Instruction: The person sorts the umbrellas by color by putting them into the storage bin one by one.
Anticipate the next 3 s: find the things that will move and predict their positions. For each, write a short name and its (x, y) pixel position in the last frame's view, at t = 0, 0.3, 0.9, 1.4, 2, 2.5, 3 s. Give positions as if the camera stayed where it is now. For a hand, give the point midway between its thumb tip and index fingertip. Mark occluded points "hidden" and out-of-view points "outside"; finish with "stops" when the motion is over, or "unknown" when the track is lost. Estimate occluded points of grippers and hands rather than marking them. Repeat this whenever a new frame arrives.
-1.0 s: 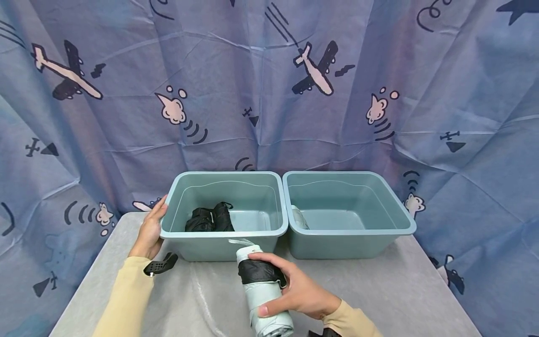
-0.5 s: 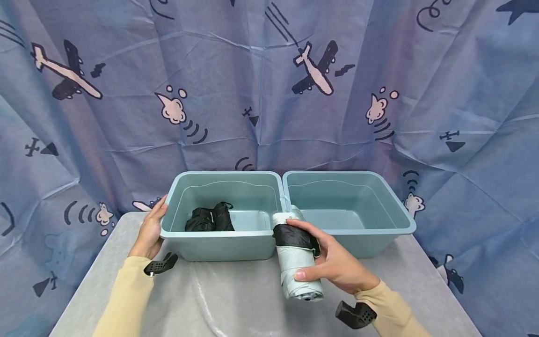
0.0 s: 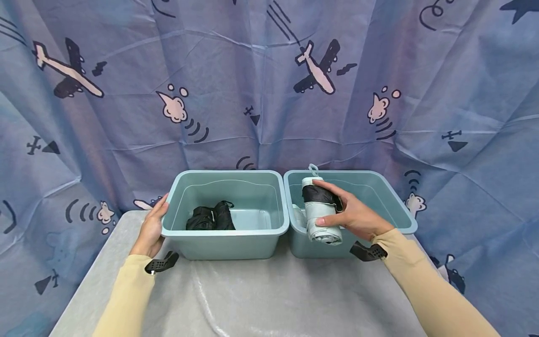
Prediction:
light blue folded umbrella with black band: (321, 211) (323, 200) (318, 205) (317, 209) (312, 213) (311, 216) (314, 218)
right hand: (323, 202) (325, 191) (319, 197) (318, 203) (319, 209) (318, 208) (321, 203)

